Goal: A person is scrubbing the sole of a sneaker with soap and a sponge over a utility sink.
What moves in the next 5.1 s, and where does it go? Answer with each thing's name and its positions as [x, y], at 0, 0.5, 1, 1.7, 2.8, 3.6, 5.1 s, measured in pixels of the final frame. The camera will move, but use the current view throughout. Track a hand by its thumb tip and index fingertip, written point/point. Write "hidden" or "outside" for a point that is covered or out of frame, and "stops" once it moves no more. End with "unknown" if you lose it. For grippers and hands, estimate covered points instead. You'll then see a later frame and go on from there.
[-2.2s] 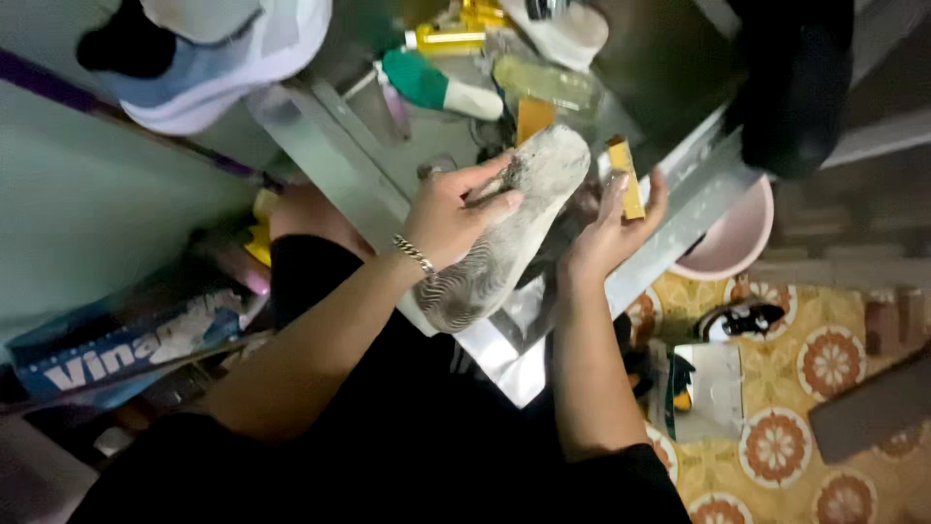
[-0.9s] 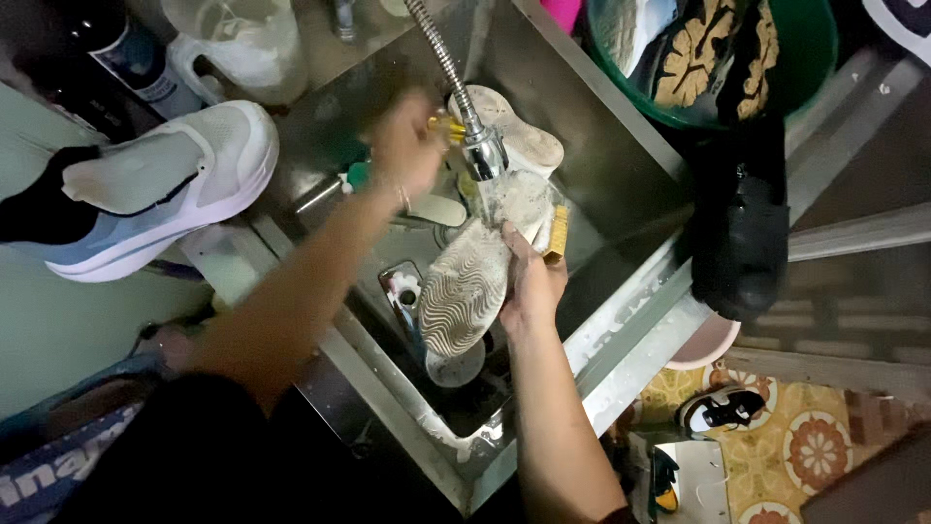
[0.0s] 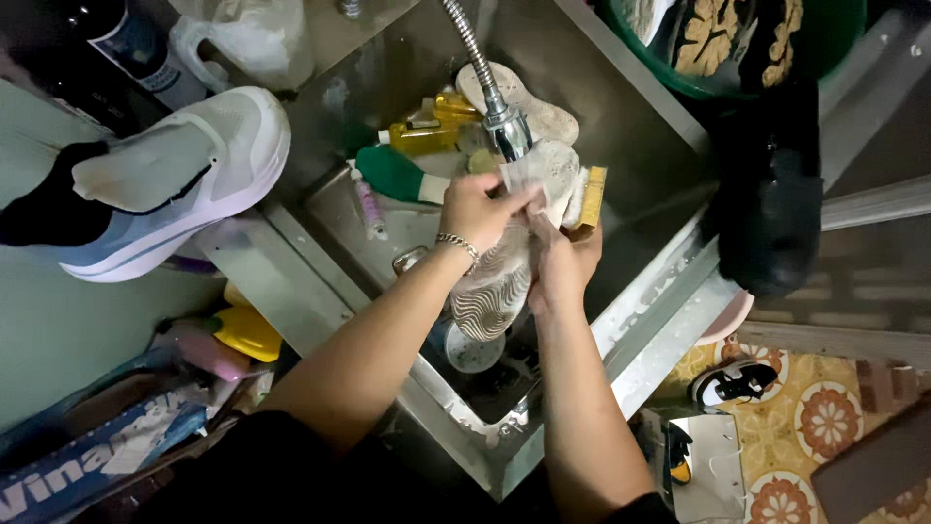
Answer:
white sneaker with wavy tread: [512, 245] [522, 240] [526, 233] [537, 226] [533, 230] [542, 224] [526, 230]
yellow scrub brush: [588, 198] [603, 203] [606, 196] [619, 192] [610, 187] [622, 183] [589, 194]
left hand: [542, 186]/[520, 184] [529, 195]/[528, 191] [542, 184]/[524, 198] [541, 202]/[532, 203] [532, 183]/[526, 202] [542, 190]/[527, 186] [533, 187]/[517, 200]
right hand: [522, 205]/[564, 190] [534, 201]/[574, 195] [535, 194]/[588, 184] [539, 189]/[624, 184] [543, 191]/[594, 175] [548, 190]/[621, 175] [543, 178]/[565, 183]

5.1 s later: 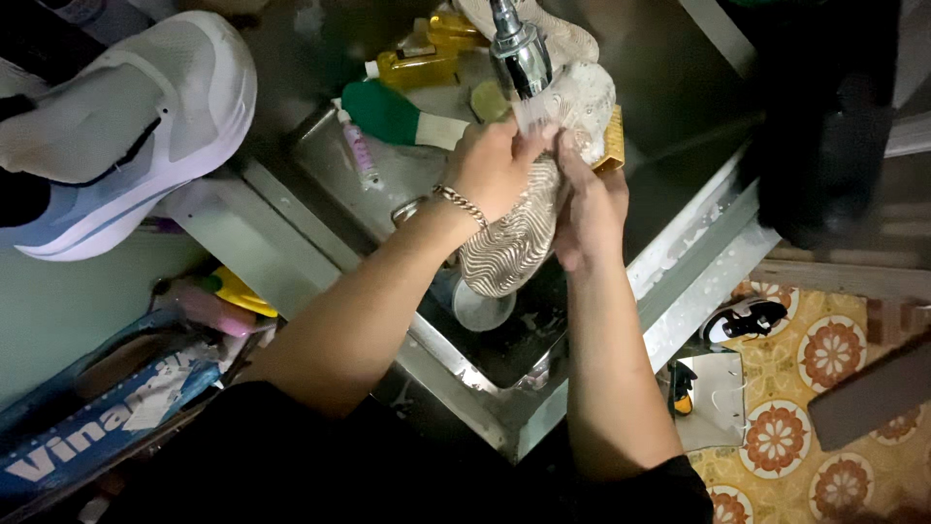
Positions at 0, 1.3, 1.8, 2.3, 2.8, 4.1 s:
white sneaker with wavy tread: [538, 182] [523, 210] [551, 187] [549, 183] [529, 220] [464, 242]
yellow scrub brush: [612, 138] [602, 144] [649, 129] [648, 123] hidden hidden
left hand: [546, 132]/[528, 147] [443, 69]/[469, 21] unknown
right hand: [560, 121]/[583, 125] [550, 164]/[573, 133] [581, 149]/[619, 128] [570, 153]/[625, 123] [605, 153]/[549, 151] [524, 292]/[536, 284]

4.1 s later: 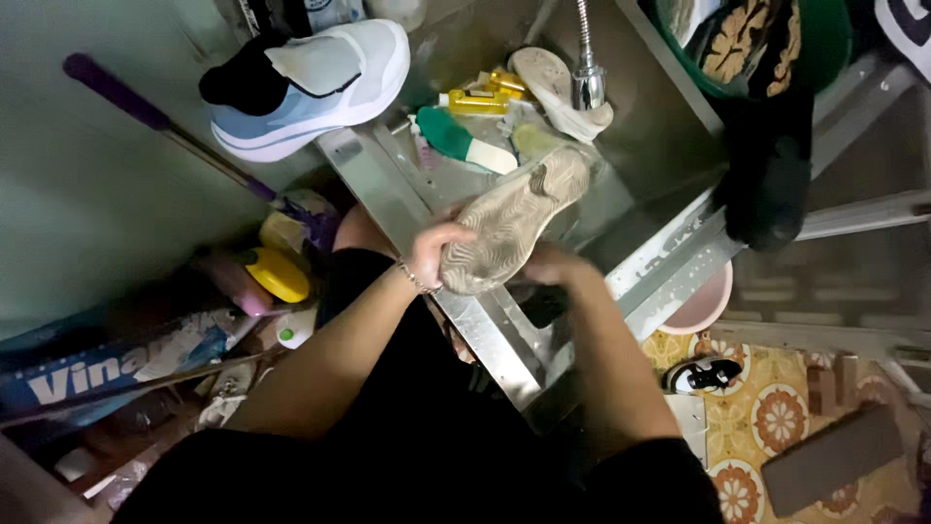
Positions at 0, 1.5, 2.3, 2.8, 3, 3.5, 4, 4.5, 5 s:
white sneaker with wavy tread: [512, 218] [556, 255] [546, 248] [548, 253] [552, 246] [550, 253] [550, 251] [547, 242] [549, 256]
yellow scrub brush: hidden [585, 273] [570, 278] [598, 254] [527, 302] [598, 252] [575, 272] [546, 285] [595, 254]
left hand: [466, 235]/[478, 223] [548, 308]/[556, 281] [523, 309]/[526, 297] [531, 311]/[545, 272] [536, 300]/[539, 268] [540, 301]/[543, 278] [532, 308]/[532, 283] [520, 308]/[518, 284] [531, 308]/[533, 290]
right hand: [552, 266]/[558, 267] [558, 294]/[586, 266] [540, 297]/[570, 278] [569, 266]/[593, 248] [501, 326]/[526, 300] [569, 265]/[596, 247] [542, 280]/[582, 253] [521, 315]/[553, 286] [568, 269]/[593, 253]

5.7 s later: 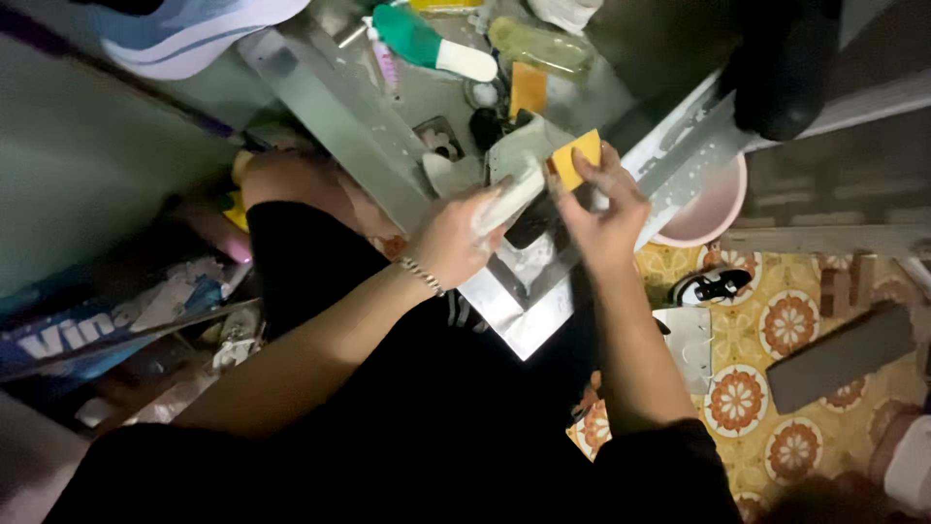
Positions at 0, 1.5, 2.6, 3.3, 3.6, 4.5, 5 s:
yellow scrub brush: [576, 159] [571, 205] [571, 211] [568, 202] [543, 225] [571, 190] [526, 220]
left hand: [503, 231]/[502, 193] [537, 257]/[531, 220] [537, 245]/[531, 194] [553, 242]/[539, 201] [547, 244]/[550, 185] [527, 250]/[525, 209] [530, 245]/[514, 198]
right hand: [553, 181]/[576, 159] [532, 228]/[556, 205] [535, 236]/[575, 211] [566, 205]/[592, 177] [562, 202]/[587, 175] [547, 217]/[570, 192] [507, 242]/[522, 220]

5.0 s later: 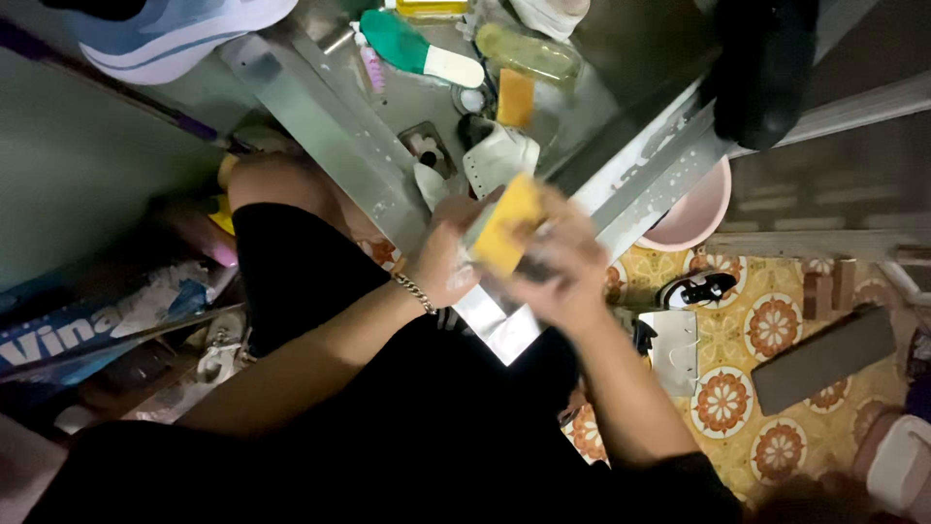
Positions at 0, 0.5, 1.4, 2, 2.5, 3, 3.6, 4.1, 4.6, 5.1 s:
white sneaker with wavy tread: [495, 178] [502, 189] [505, 191] [497, 200] [553, 236] [533, 224] [540, 216] [535, 209] [542, 213] [576, 229]
yellow scrub brush: [508, 224] [553, 172] [559, 167] [600, 211] [664, 222] [681, 264] [688, 238] [675, 234] [688, 229] [709, 205]
left hand: [515, 249]/[499, 203] [499, 256]/[498, 211] [508, 253]/[495, 204] [517, 264]/[489, 217] [601, 284]/[597, 223] [604, 280]/[603, 243] [596, 263]/[601, 235] [591, 275]/[586, 257] [601, 257]/[586, 257] [629, 270]/[615, 243]
right hand: [489, 246]/[503, 224] [518, 197]/[538, 175] [527, 187]/[549, 170] [597, 223]/[636, 201] [666, 259]/[691, 219] [620, 279]/[699, 239] [643, 247]/[708, 220] [610, 264]/[695, 223] [624, 244]/[697, 219] [683, 216]/[731, 203]

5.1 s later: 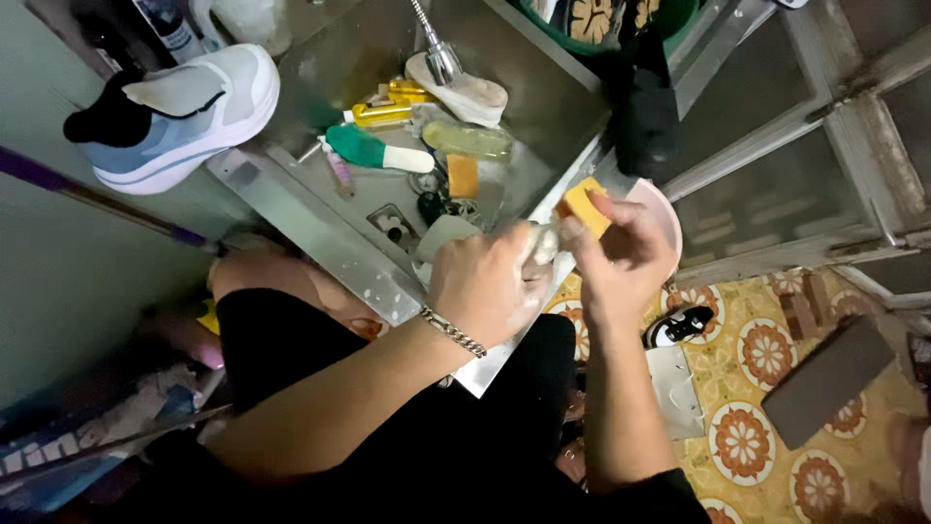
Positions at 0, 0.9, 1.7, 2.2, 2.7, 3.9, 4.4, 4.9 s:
white sneaker with wavy tread: [487, 245] [488, 251] [455, 272] [446, 271] [443, 275] [431, 277] [451, 271] [444, 273]
yellow scrub brush: [583, 208] [583, 214] [573, 247] [557, 238] [562, 240] [533, 250] [560, 235] [549, 241]
left hand: [536, 269]/[522, 251] [534, 280]/[532, 256] [519, 292]/[517, 254] [514, 288]/[505, 268] [504, 288]/[502, 270] [505, 294]/[496, 262] [505, 298]/[514, 237] [505, 302]/[507, 257]
right hand: [567, 220]/[600, 204] [553, 230]/[591, 206] [559, 253]/[583, 241] [533, 249]/[560, 234] [536, 248]/[561, 238] [507, 260]/[540, 247] [537, 243]/[562, 232] [527, 253]/[554, 244]

